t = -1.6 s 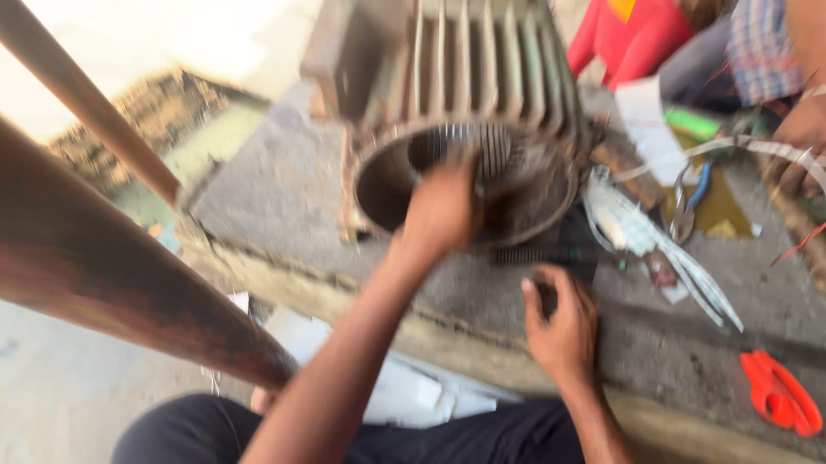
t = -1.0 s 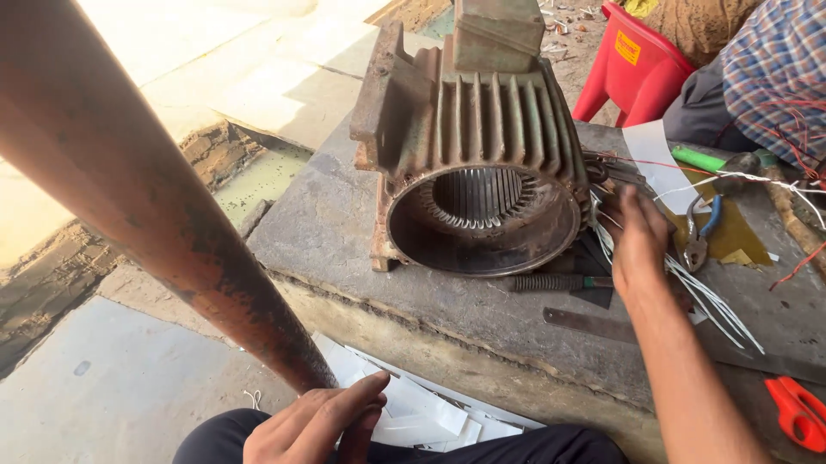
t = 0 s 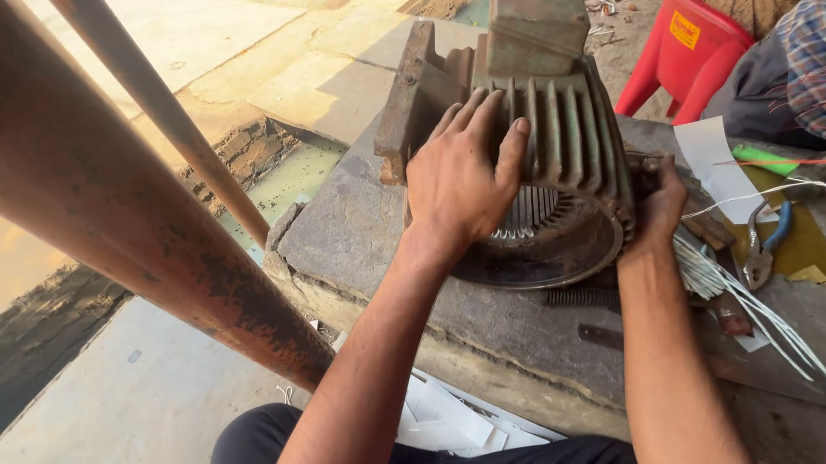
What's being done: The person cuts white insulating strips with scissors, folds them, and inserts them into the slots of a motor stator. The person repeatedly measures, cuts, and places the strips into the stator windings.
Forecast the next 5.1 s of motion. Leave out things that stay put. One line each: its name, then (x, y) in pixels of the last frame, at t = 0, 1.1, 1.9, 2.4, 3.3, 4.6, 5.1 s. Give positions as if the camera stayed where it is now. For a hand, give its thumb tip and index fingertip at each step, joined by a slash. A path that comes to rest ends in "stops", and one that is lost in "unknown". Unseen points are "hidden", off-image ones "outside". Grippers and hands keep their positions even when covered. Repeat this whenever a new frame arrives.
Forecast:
finned motor stator housing: (516, 157) (514, 186) (513, 184) (516, 178) (498, 176) (435, 147) (437, 157)
small mallet with black ribbed grip: (604, 299) (604, 299) outside (761, 295) stops
left hand: (522, 123)/(494, 88) (489, 137)/(499, 108) (484, 145)/(495, 117) (341, 433)/(350, 414) (394, 89)/(378, 51) (334, 95)/(326, 93) (328, 136)/(308, 149)
right hand: (669, 156)/(639, 160) (616, 321)/(670, 269) (780, 314)/(788, 285) (638, 253)/(659, 192) (494, 260)/(560, 205) (433, 238)/(459, 174) (497, 215)/(515, 155)

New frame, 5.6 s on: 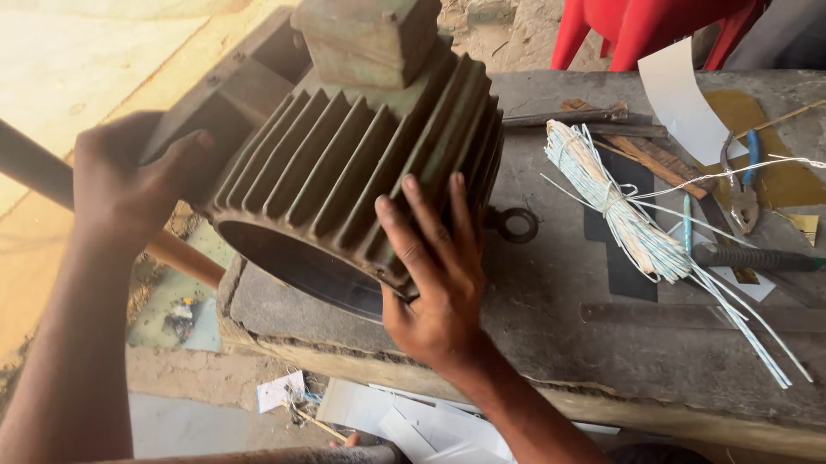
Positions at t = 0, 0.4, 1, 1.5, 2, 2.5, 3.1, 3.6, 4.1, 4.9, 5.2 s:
finned motor stator housing: (355, 161) (355, 170) (343, 163) (345, 169) (390, 164) (412, 173) (437, 164) (453, 171) (449, 165) (442, 167) (444, 159)
flat wooden stick: (645, 155) (645, 155) (645, 155) (645, 155) (645, 155) (645, 155) (645, 155) (645, 155) (645, 155) (660, 156) (681, 155)
left hand: (209, 137)/(195, 129) (206, 153)/(200, 155) (184, 137)/(180, 136) (192, 146)/(188, 140) (218, 103)/(254, 151) (339, 82)/(360, 160) (389, 168)/(294, 24) (299, 287)/(267, 248) (284, 252)/(266, 218) (289, 267)/(261, 227) (288, 270)/(262, 229)
right hand: (398, 244)/(398, 195) (420, 240)/(420, 179) (360, 258)/(358, 199) (482, 163)/(487, 126) (537, 165)/(538, 128) (411, 79)/(400, 14) (505, 68)/(496, 66) (506, 69)/(498, 55) (490, 91)/(483, 75) (677, 194)/(703, 168) (706, 175)/(724, 161)

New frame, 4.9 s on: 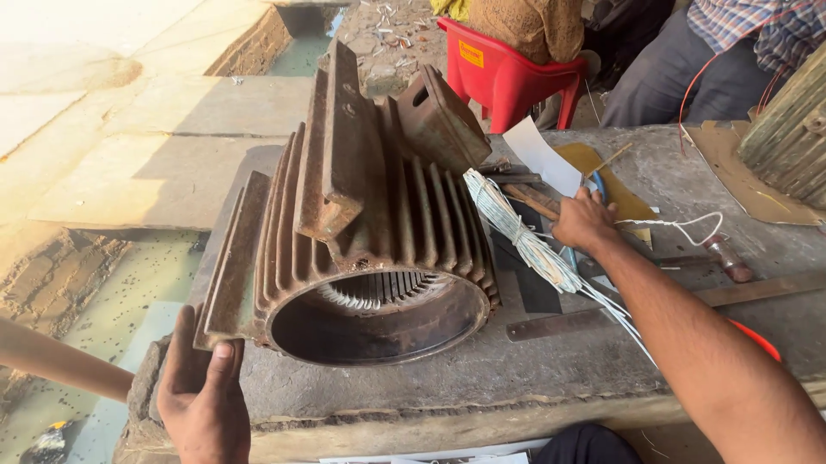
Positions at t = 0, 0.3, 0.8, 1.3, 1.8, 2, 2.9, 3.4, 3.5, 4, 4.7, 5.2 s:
finned motor stator housing: (372, 232) (373, 225) (358, 242) (350, 275) (315, 293) (312, 301) (359, 268) (381, 308) stops
flat wooden stick: (536, 201) (550, 200) (656, 171) (457, 411) (386, 422) (340, 407) (345, 396) stops
left hand: (226, 348)/(189, 312) (223, 351)/(188, 314) (231, 348)/(193, 310) (212, 350)/(170, 312) (203, 393)/(151, 357) (199, 402)/(146, 367) (208, 341)/(174, 312) (304, 385)/(283, 353) (360, 419)/(322, 361) (372, 435)/(329, 368) outside outside
right hand: (553, 229)/(566, 208) (569, 213)/(578, 201) (671, 227)/(670, 198) outside/(554, 440) outside outside/(335, 430) outside/(396, 448) outside outside outside outside outside

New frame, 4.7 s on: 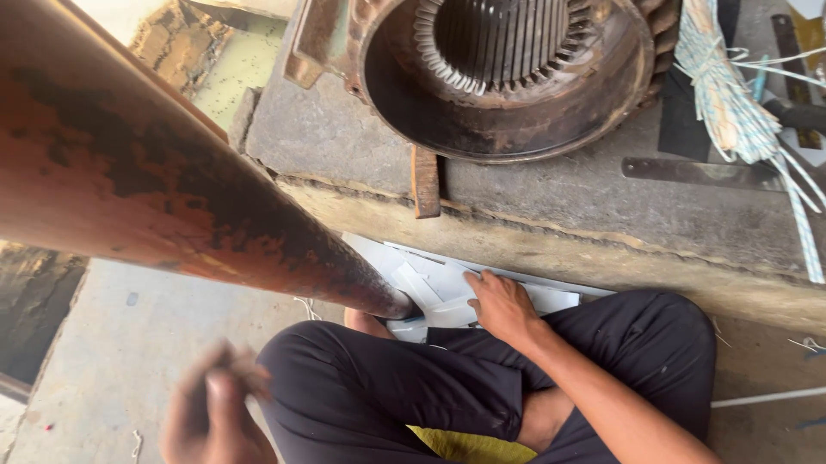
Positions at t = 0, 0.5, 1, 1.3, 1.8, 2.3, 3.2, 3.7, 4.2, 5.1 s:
white insulating strip: (452, 309) (469, 308) (536, 364) (544, 346) (558, 349) (587, 341) (540, 363) (560, 358) (553, 325) (570, 345)
orange-handled scissors: outside outside outside outside outside outside outside outside (816, 283) (599, 351)
left hand: (223, 377)/(226, 352) (441, 364)/(428, 334) (548, 317)/(565, 322) (540, 297)/(563, 289) (536, 318)/(548, 291) (604, 381)/(606, 367) (592, 351)/(582, 344) (601, 376)/(575, 325) (548, 306)/(588, 315) (583, 354)/(564, 323)
right hand: (472, 302)/(470, 277) (484, 291)/(485, 286) (550, 366)/(546, 374) (567, 407)/(566, 415) (620, 394)/(605, 408) (658, 360)/(654, 373) outside outside unknown

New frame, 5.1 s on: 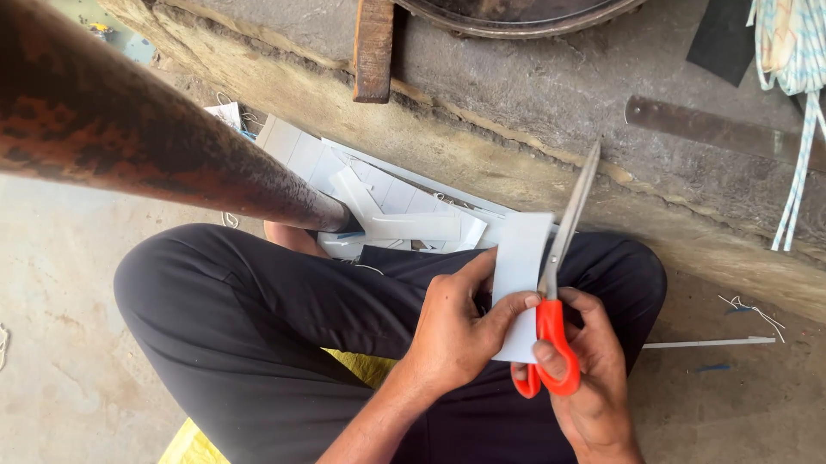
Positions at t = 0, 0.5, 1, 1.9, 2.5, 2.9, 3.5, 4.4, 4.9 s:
white insulating strip: (519, 286) (507, 279) (490, 232) (479, 214) (477, 213) (473, 211) (470, 211) (465, 211) (463, 212)
orange-handled scissors: (550, 296) (535, 296) (539, 359) (531, 380) (533, 384) (537, 383) (530, 377) (520, 377) (516, 375)
left hand: (532, 297)/(518, 260) (500, 320)/(493, 257) (506, 320)/(501, 223) (507, 308)/(492, 210) (502, 307)/(486, 208) (501, 305)/(485, 207) (496, 305)/(480, 206) stops
right hand: (541, 345)/(547, 294) (517, 343)/(533, 291) (558, 416)/(545, 349) (549, 425)/(533, 377) (567, 405)/(535, 378) (574, 389)/(537, 403) (562, 402)/(530, 378) (536, 440)/(526, 375) (534, 438)/(525, 374)

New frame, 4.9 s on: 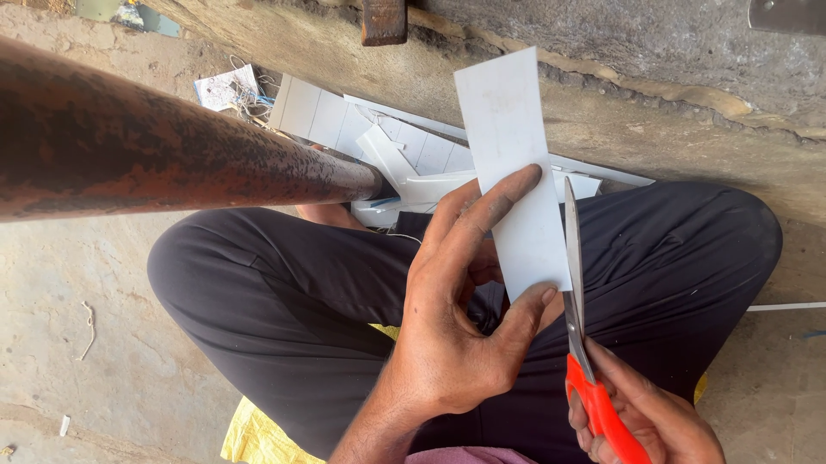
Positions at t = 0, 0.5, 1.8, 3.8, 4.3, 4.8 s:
white insulating strip: (514, 174) (518, 184) (513, 190) hidden hidden (532, 251)
orange-handled scissors: (580, 351) (575, 348) (566, 342) hidden hidden (543, 272)

